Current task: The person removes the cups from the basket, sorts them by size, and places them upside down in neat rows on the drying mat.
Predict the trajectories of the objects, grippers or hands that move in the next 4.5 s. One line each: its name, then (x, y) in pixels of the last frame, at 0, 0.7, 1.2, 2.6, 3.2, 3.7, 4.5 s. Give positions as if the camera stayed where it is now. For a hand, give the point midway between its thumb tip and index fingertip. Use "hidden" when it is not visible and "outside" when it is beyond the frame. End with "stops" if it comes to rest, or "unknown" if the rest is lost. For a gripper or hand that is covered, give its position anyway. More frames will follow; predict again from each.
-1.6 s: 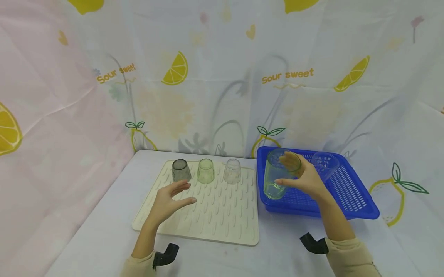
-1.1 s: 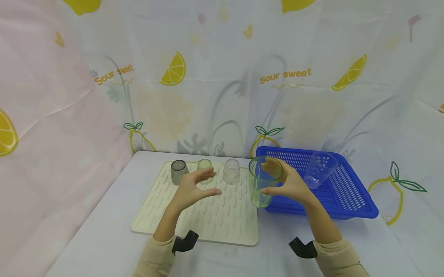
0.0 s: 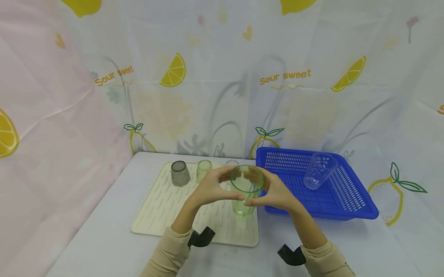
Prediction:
large green cup: (246, 192) (242, 193) (239, 189) (239, 183) (253, 182) (251, 181) (245, 181)
left hand: (238, 183) (239, 183) (237, 180) (225, 176) (225, 186) (225, 191) (196, 200)
right hand: (243, 186) (242, 185) (237, 195) (245, 199) (267, 179) (266, 176) (260, 176)

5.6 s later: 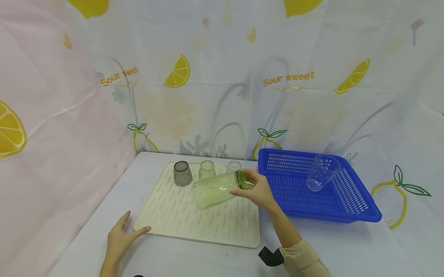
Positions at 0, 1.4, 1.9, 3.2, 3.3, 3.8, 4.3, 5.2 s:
large green cup: (219, 189) (180, 193) (170, 194) (164, 196) (164, 196) (164, 195) stops
right hand: (230, 183) (182, 180) (168, 182) (156, 184) (156, 184) (156, 182) (159, 183) (178, 184)

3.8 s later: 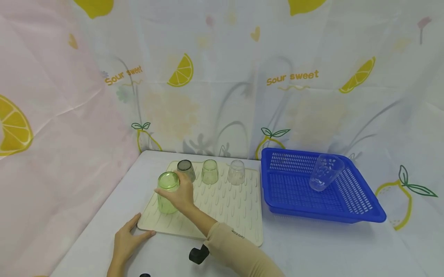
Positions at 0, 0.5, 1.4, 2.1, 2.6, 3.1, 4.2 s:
right hand: (160, 180) (163, 182) (181, 182) (231, 185) (267, 188) (293, 191) (338, 173)

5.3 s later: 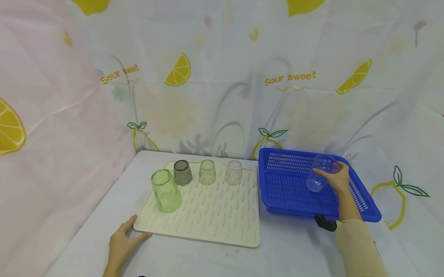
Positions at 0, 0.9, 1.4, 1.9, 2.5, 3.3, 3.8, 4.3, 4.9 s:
large clear cup: (322, 172) (322, 178) (324, 177) (319, 181) (305, 189) (288, 197) (278, 202) (269, 205) (257, 206)
left hand: (137, 227) (137, 227) (137, 226) (137, 227) (137, 227) (137, 226) (134, 224) (144, 218) (178, 204)
right hand: (325, 165) (328, 169) (332, 168) (328, 171) (312, 178) (292, 187) (277, 194) (268, 195) (254, 197)

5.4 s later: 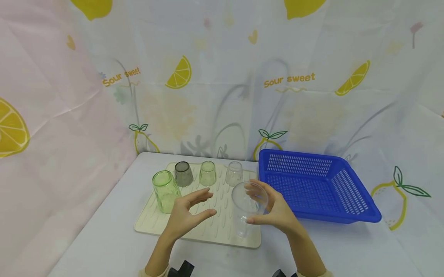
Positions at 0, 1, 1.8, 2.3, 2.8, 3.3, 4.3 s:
large clear cup: (248, 209) (241, 211) (239, 217) (239, 219) (234, 203) (236, 200) (251, 202)
left hand: (208, 201) (233, 202) (236, 209) (238, 212) (226, 201) (221, 195) (222, 205)
right hand: (244, 201) (238, 203) (235, 209) (235, 211) (245, 209) (249, 212) (264, 203)

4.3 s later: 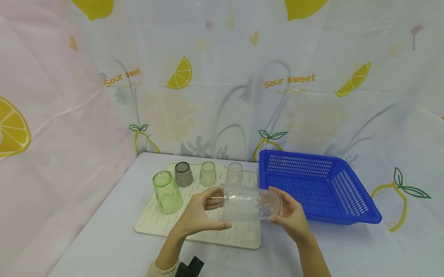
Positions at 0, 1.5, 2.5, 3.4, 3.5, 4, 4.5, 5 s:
large clear cup: (251, 203) (242, 195) (224, 189) (207, 194) (206, 194) (200, 194) stops
left hand: (223, 205) (183, 229) (139, 230) stops
right hand: (264, 203) (250, 186) (227, 178) (203, 180) (201, 182) (192, 183) (191, 181) (197, 184)

